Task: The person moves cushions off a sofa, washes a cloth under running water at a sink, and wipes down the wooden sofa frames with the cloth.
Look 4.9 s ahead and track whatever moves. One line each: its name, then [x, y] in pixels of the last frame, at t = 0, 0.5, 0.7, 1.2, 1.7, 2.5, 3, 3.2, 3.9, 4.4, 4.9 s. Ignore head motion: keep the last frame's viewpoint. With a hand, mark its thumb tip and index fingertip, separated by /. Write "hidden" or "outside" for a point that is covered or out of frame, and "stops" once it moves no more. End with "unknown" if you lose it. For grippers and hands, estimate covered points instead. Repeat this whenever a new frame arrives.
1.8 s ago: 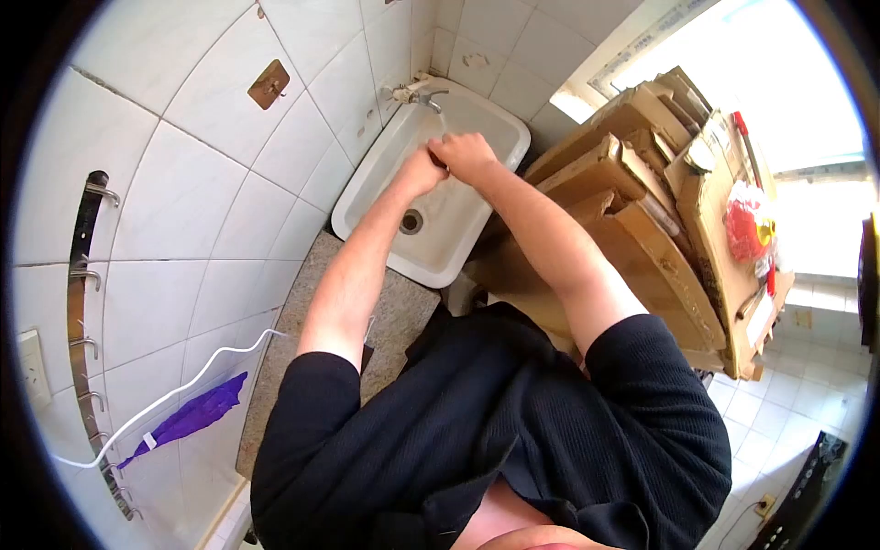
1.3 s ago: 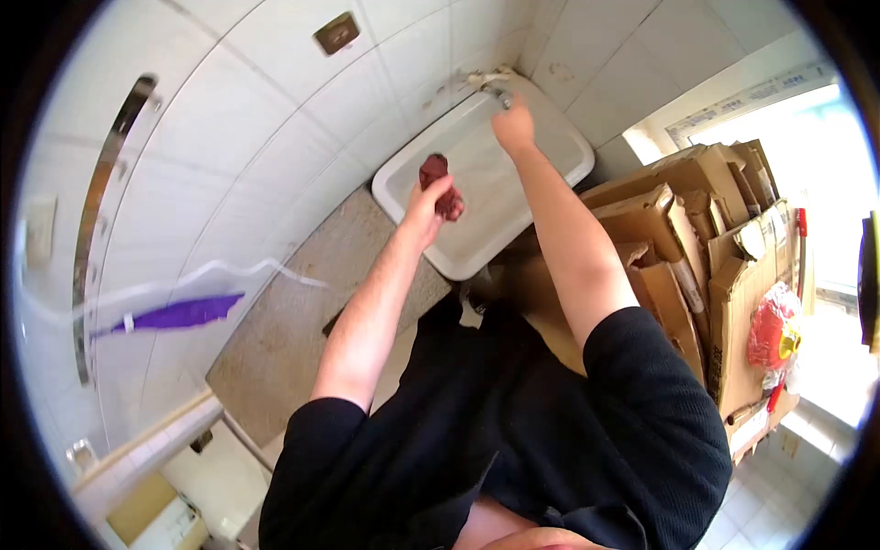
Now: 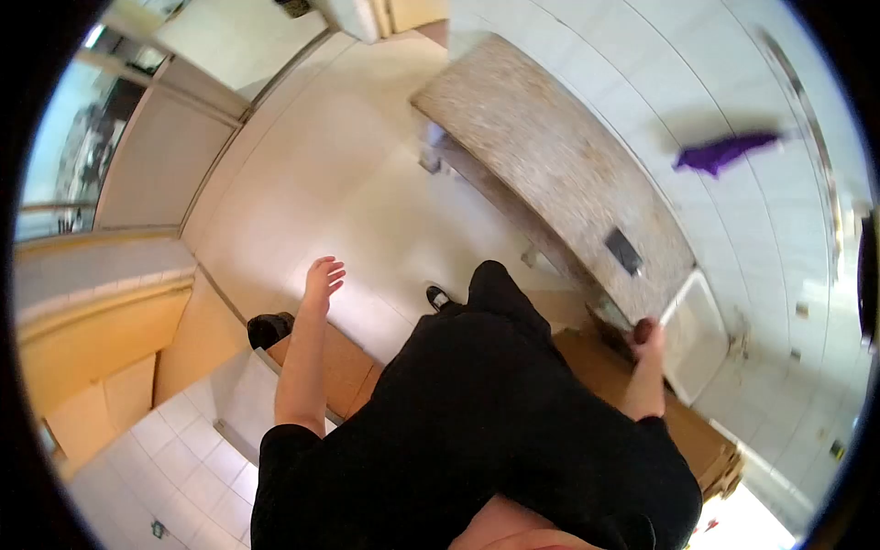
brown cloth: [642, 331] [312, 117] [252, 75] [221, 13] outside outside [134, 7] hidden hidden hidden hidden
left hand: [335, 262]/[337, 257] [305, 110]/[321, 111] [263, 71]/[270, 70] [222, 14]/[223, 12] outside outside unknown
right hand: [650, 315]/[646, 320] [304, 99]/[303, 105] [249, 64]/[240, 69] [224, 7]/[226, 6] outside outside unknown

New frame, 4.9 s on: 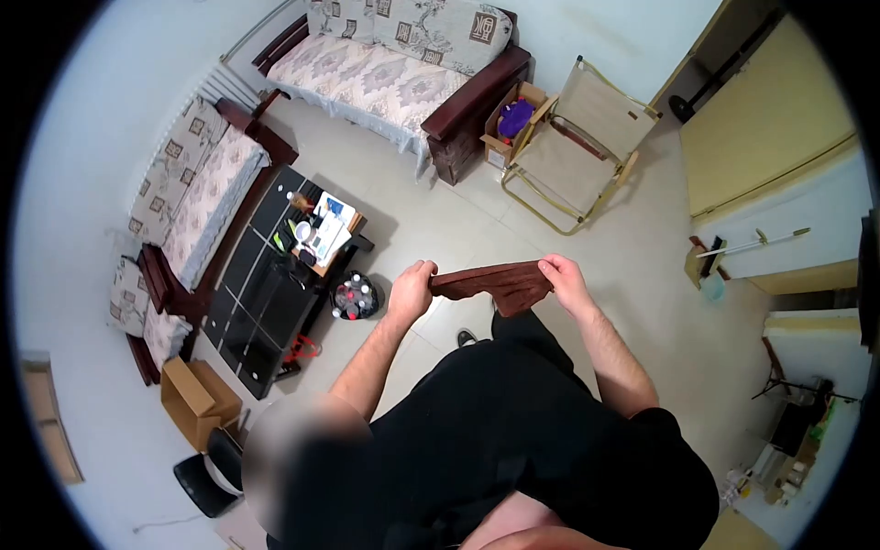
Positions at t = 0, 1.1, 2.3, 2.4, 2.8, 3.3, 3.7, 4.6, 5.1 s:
brown cloth: [498, 283] [451, 37] [492, 70] [498, 64] [507, 52] [506, 51] [492, 65] [456, 103] [439, 120]
left hand: [431, 281]/[433, 278] [413, 42]/[424, 39] [481, 76]/[476, 71] [489, 70]/[483, 65] [501, 59]/[495, 63] [504, 56]/[500, 62] [501, 59]/[495, 62] [440, 111]/[440, 104] [425, 125]/[424, 120]
right hand: [540, 264]/[536, 271] [469, 55]/[471, 55] [483, 76]/[497, 70] [490, 70]/[504, 66] [503, 52]/[514, 48] [504, 48]/[512, 43] [504, 53]/[514, 50] [444, 113]/[461, 106] [430, 130]/[451, 129]

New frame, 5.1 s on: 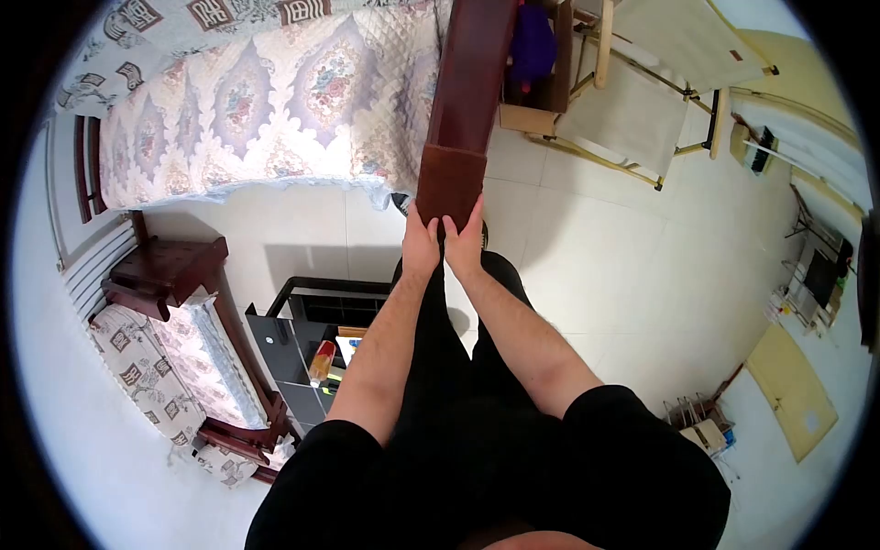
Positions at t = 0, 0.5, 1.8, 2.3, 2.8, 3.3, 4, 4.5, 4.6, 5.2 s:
brown cloth: [450, 183] [447, 319] [111, 372] [75, 315] [48, 288] [42, 263] [62, 242] [68, 187] [74, 185] [79, 185]
left hand: [436, 218]/[418, 198] [429, 321]/[427, 313] [148, 350]/[140, 320] [83, 326]/[82, 325] [50, 298]/[47, 289] [44, 275]/[42, 270] [62, 256]/[63, 251] [68, 200]/[64, 193] [74, 202]/[71, 196] [78, 201]/[77, 196]
right hand: [449, 218]/[484, 193] [469, 313]/[465, 298] [113, 377]/[106, 362] [65, 312]/[65, 296] [49, 288]/[48, 277] [40, 253]/[39, 248] [64, 243]/[64, 238] [70, 192]/[69, 185] [75, 198]/[74, 190] [78, 195]/[81, 182]

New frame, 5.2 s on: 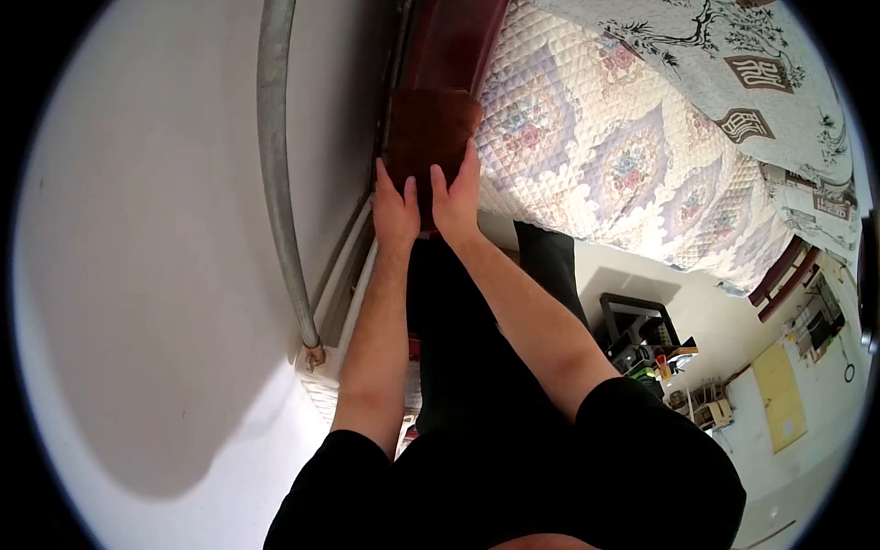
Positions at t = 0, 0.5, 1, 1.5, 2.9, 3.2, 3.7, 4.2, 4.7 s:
brown cloth: [428, 136] [427, 158] [464, 11] outside outside [459, 65] [442, 139] [413, 210] [416, 243]
left hand: [406, 179]/[382, 158] [411, 199]/[386, 177] [444, 49]/[412, 31] outside [451, 27]/[415, 16] [428, 121]/[398, 101] [417, 193]/[391, 178] [409, 243]/[410, 237] [404, 228]/[412, 218]
right hand: [437, 170]/[471, 140] [429, 191]/[464, 160] [465, 34]/[511, 18] outside [468, 16]/outside [446, 110]/[493, 83] [430, 191]/[470, 163] [426, 260]/[435, 238] [422, 269]/[413, 258]

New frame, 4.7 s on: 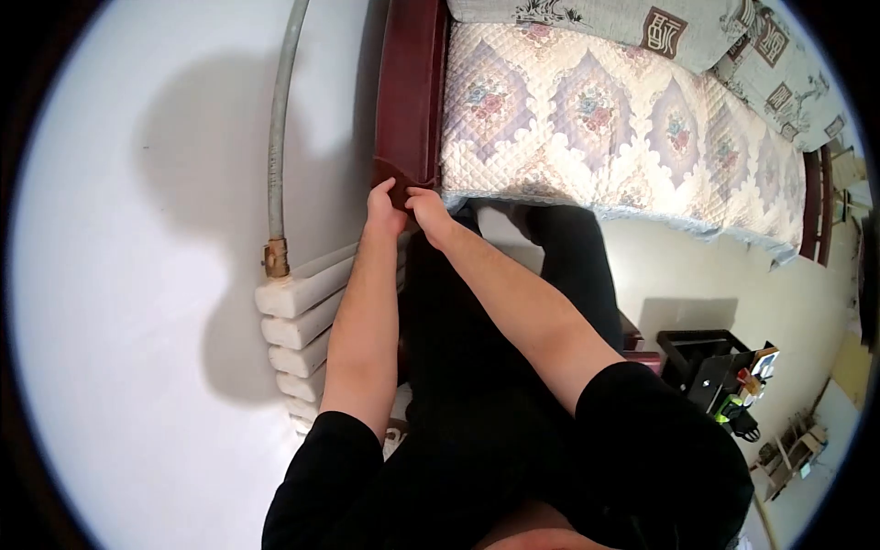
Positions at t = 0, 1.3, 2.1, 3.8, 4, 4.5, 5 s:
brown cloth: [400, 190] [426, 220] [406, 211] [420, 172] [432, 186] [422, 192] [419, 222]
left hand: [391, 182]/[399, 177] [441, 228]/[441, 215] [428, 203]/[416, 207] [455, 276]/[452, 276] [456, 274]/[453, 275] [454, 279]/[450, 281] [463, 199]/[440, 215]
right hand: [404, 205]/[395, 198] [453, 221]/[430, 216] [405, 199]/[397, 215] [417, 172]/[426, 173] [426, 179]/[431, 183] [427, 191]/[418, 187] [451, 183]/[434, 203]

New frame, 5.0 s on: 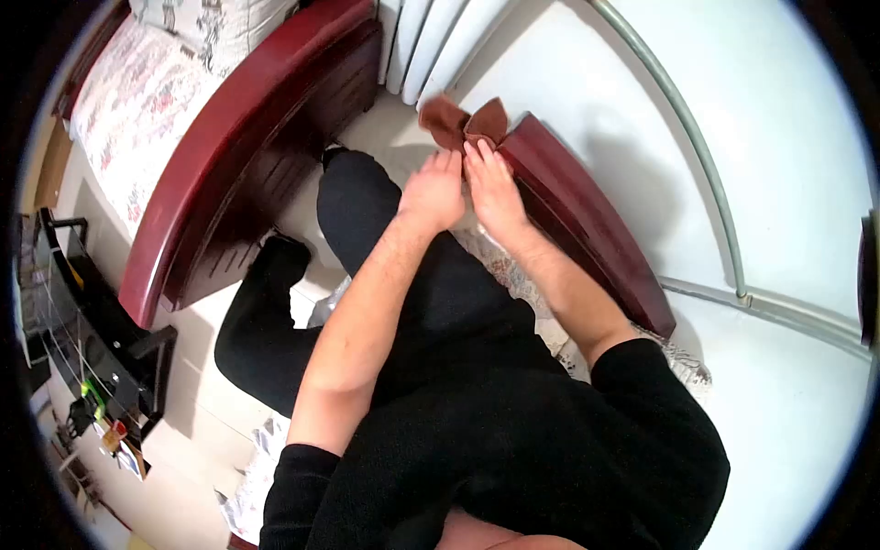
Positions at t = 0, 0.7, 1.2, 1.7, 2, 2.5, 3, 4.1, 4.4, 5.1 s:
brown cloth: [463, 125] [493, 131] [499, 211] [516, 203] [528, 237] [542, 225] [526, 205] [616, 299] [613, 289] [550, 228]
left hand: [452, 185]/[451, 151] [507, 174]/[516, 153] [519, 183]/[523, 169] [515, 236]/[532, 208] [520, 235]/[537, 217] [518, 252]/[540, 224] [508, 241]/[515, 214] [501, 248]/[512, 223] [501, 249]/[509, 231] [500, 248]/[507, 235]
right hand: [474, 187]/[469, 154] [512, 240]/[517, 201] [517, 240]/[516, 212] [512, 255]/[538, 218] [534, 252]/[551, 224] [523, 265]/[546, 236] [520, 208]/[529, 203] [611, 290]/[612, 290] [605, 285]/[611, 286] [553, 238]/[560, 226]

